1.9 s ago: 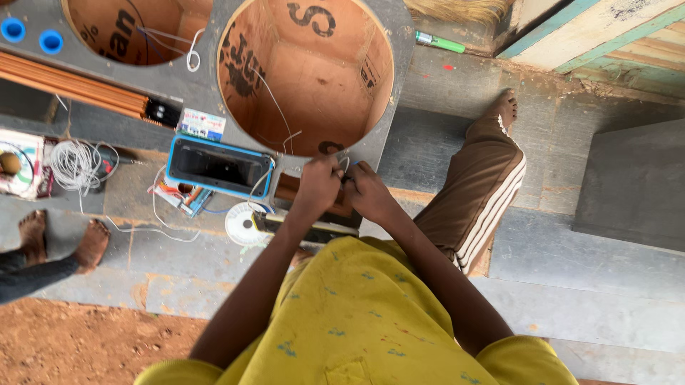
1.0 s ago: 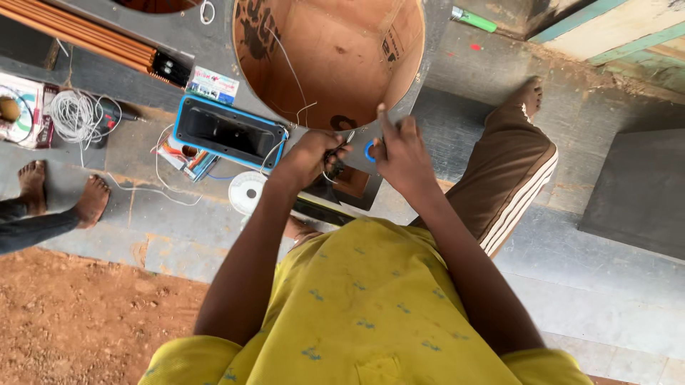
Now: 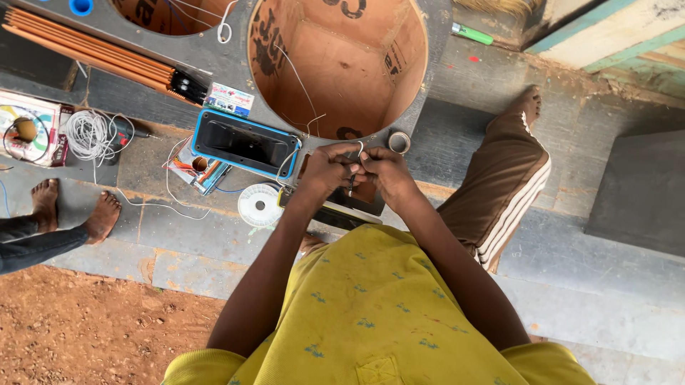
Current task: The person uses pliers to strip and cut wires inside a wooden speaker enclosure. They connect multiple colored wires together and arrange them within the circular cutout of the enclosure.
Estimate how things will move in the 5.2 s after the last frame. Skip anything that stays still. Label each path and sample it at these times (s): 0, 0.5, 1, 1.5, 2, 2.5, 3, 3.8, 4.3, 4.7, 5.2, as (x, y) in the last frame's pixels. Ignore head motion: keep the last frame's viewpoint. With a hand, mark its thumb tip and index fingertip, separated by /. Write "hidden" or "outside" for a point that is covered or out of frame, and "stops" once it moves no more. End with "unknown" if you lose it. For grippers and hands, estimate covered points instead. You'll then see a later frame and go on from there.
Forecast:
yellow-rimmed black horn tweeter: (334, 217) (334, 217) (334, 217) (334, 217) (327, 215) (334, 206) (320, 189) (308, 179) (318, 176) (331, 172) (336, 177)
short white lead wire: (359, 153) (359, 152) (357, 151) (360, 149) (358, 165) (359, 185) (347, 155) hidden hidden hidden hidden
left hand: (358, 165)/(363, 146) (357, 171)/(361, 146) (352, 174)/(352, 145) (358, 169)/(336, 145) (289, 188)/(279, 181) (303, 201)/(290, 194) (269, 193)/(271, 181) (262, 184)/(266, 176) (269, 184)/(269, 175) (289, 184)/(283, 169) (303, 189)/(302, 164)
right hand: (364, 153)/(360, 155) (358, 160)/(372, 137) (355, 159)/(372, 139) (364, 156)/(379, 131) (365, 161)/(374, 150) (373, 165)/(366, 174) (379, 173)/(375, 184) (382, 157)/(366, 159) (371, 166)/(363, 170) (362, 191)/(383, 162) (354, 214)/(365, 162)

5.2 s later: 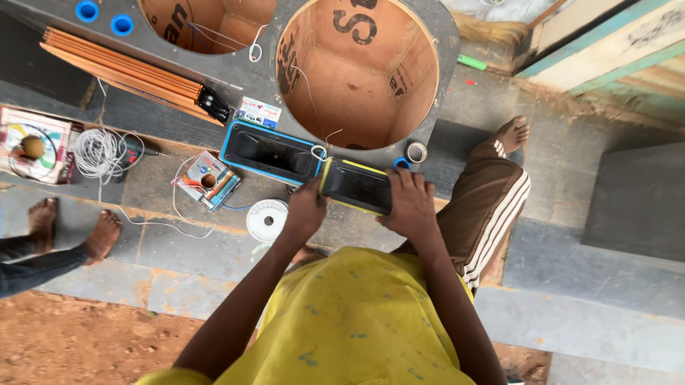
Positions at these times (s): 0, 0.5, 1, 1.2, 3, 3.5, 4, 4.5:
blue-handled wire stripping pliers: hidden outside outside outside outside outside outside (417, 76)
roll of black tape: (416, 152) (416, 152) (416, 152) (416, 152) (428, 145) (433, 98) outside (442, 64)
left hand: (326, 199)/(326, 176) (327, 197)/(322, 175) (322, 138)/(319, 140) (325, 146)/(322, 148) (234, 308)/(238, 311) (211, 92)/(206, 113) (203, 61)/(215, 90) (208, 69)/(220, 90)
right hand: (378, 222)/(389, 171) (376, 221)/(387, 172) (378, 222)/(388, 171) (375, 221)/(387, 170) (415, 160)/(428, 144) (425, 111)/(431, 97) (355, 6)/outside (407, 81)/(426, 66)

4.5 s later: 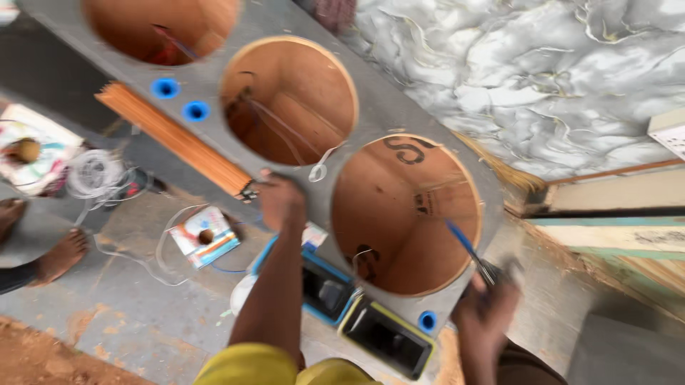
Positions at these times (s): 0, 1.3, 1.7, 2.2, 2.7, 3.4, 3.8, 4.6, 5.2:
blue-handled wire stripping pliers: (476, 260) outside outside outside (173, 159) (305, 130) (276, 141) (284, 102) (260, 13)
roll of black tape: (512, 273) outside (155, 188) (210, 112) (212, 117) stops
bunch of red, black, blue and white wires: (167, 41) (167, 41) (167, 41) (167, 41) (167, 41) (188, 21) (185, 65) (177, 46) (177, 46)
left hand: (265, 172)/(265, 187) outside outside outside outside (193, 24)/(199, 31) (225, 75)/(233, 82) (164, 64)/(156, 54) (184, 74)/(171, 68)
right hand: (472, 272)/(495, 267) outside (137, 214)/(149, 215) (184, 136)/(206, 128) (143, 167)/(146, 170) (284, 153)/(299, 151) (261, 144)/(263, 152) (255, 100)/(277, 103) (247, 5)/outside

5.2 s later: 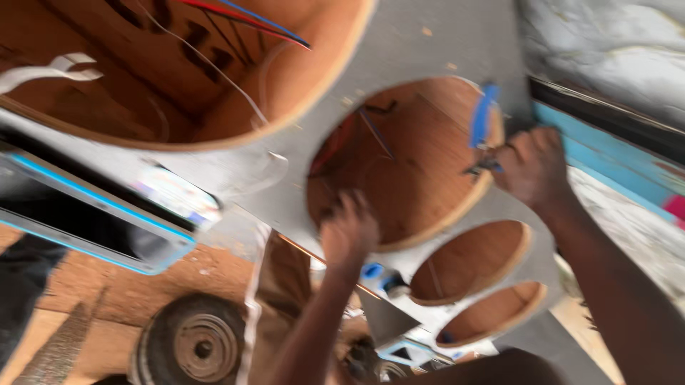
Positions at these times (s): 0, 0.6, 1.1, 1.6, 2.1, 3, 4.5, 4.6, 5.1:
blue-handled wire stripping pliers: (485, 144) (499, 139) (505, 134) (508, 135) (476, 129) (464, 106) (412, 146) (408, 152) (396, 150)
bunch of red, black, blue and white wires: (353, 128) (353, 128) (353, 128) (353, 128) (353, 128) (355, 125) (372, 142) (376, 142) (365, 130)
left hand: (370, 214)/(352, 190) (357, 204)/(353, 197) (372, 213)/(374, 216) (369, 230)/(367, 211) (346, 183)/(345, 178) (341, 152)/(339, 153) (386, 164)/(384, 162) (385, 169)/(381, 165) (351, 155)/(353, 154)
right hand: (482, 158)/(502, 158) (492, 147)/(505, 145) (487, 146)/(504, 145) (498, 140)/(512, 142) (494, 141)/(510, 145) (468, 106)/(477, 92) (390, 166)/(388, 154) stops

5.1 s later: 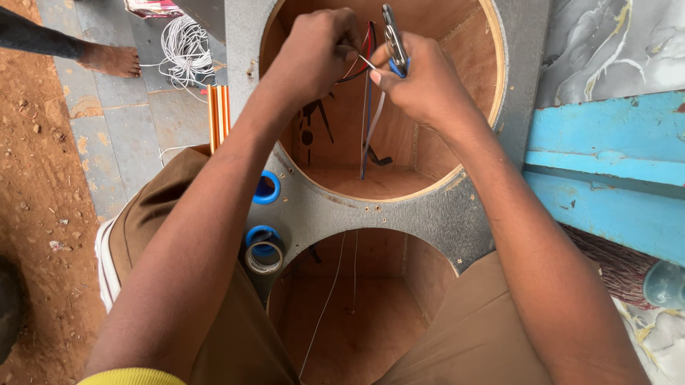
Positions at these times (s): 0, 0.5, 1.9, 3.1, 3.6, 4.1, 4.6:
blue-handled wire stripping pliers: (395, 48) (415, 47) (408, 61) (381, 105) (380, 105) (380, 104) (380, 99)
bunch of red, black, blue and white wires: (367, 73) (374, 85) (366, 84) stops
left hand: (346, 47)/(348, 43) (381, 81)/(380, 79) (381, 80)/(381, 85) (340, 91)/(352, 89) (336, 90)/(350, 88) (338, 90)/(352, 87) (338, 85)/(350, 84)
right hand: (373, 74)/(380, 63) (385, 59)/(389, 56) (381, 65)/(388, 67) (383, 119)/(390, 111) (383, 123)/(389, 105) (385, 123)/(392, 114) (393, 119)/(395, 109)

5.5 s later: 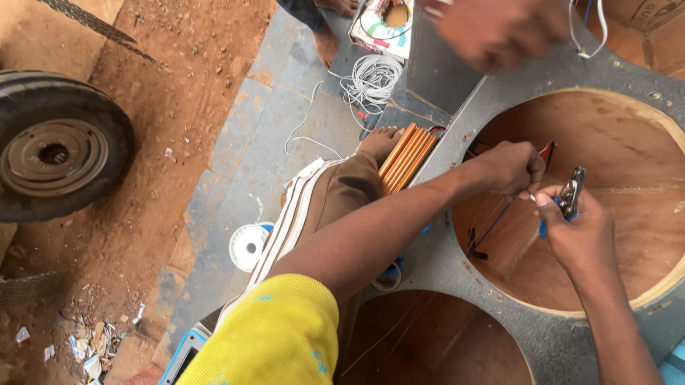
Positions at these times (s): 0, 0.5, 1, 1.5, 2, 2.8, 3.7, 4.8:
blue-handled wire stripping pliers: (566, 200) (556, 214) (506, 194) (569, 193) (562, 177) (593, 189) (586, 199) (527, 223)
bunch of red, black, blue and white wires: (532, 187) (540, 194) (538, 192) (535, 189) (534, 184) (542, 180) (537, 179) (559, 175)
left hand: (521, 190)/(525, 192) (539, 188)/(542, 179) (515, 154)/(510, 167) (538, 192)/(535, 199) (538, 185)/(528, 188) (549, 172)/(542, 179) (528, 171)/(521, 169) (541, 191)/(522, 181)
right hand: (538, 197)/(541, 200) (529, 180)/(526, 183) (495, 180)/(491, 180) (552, 183)/(549, 200) (552, 188)/(572, 180) (573, 179)/(585, 174) (561, 200)/(559, 192) (516, 219)/(523, 218)

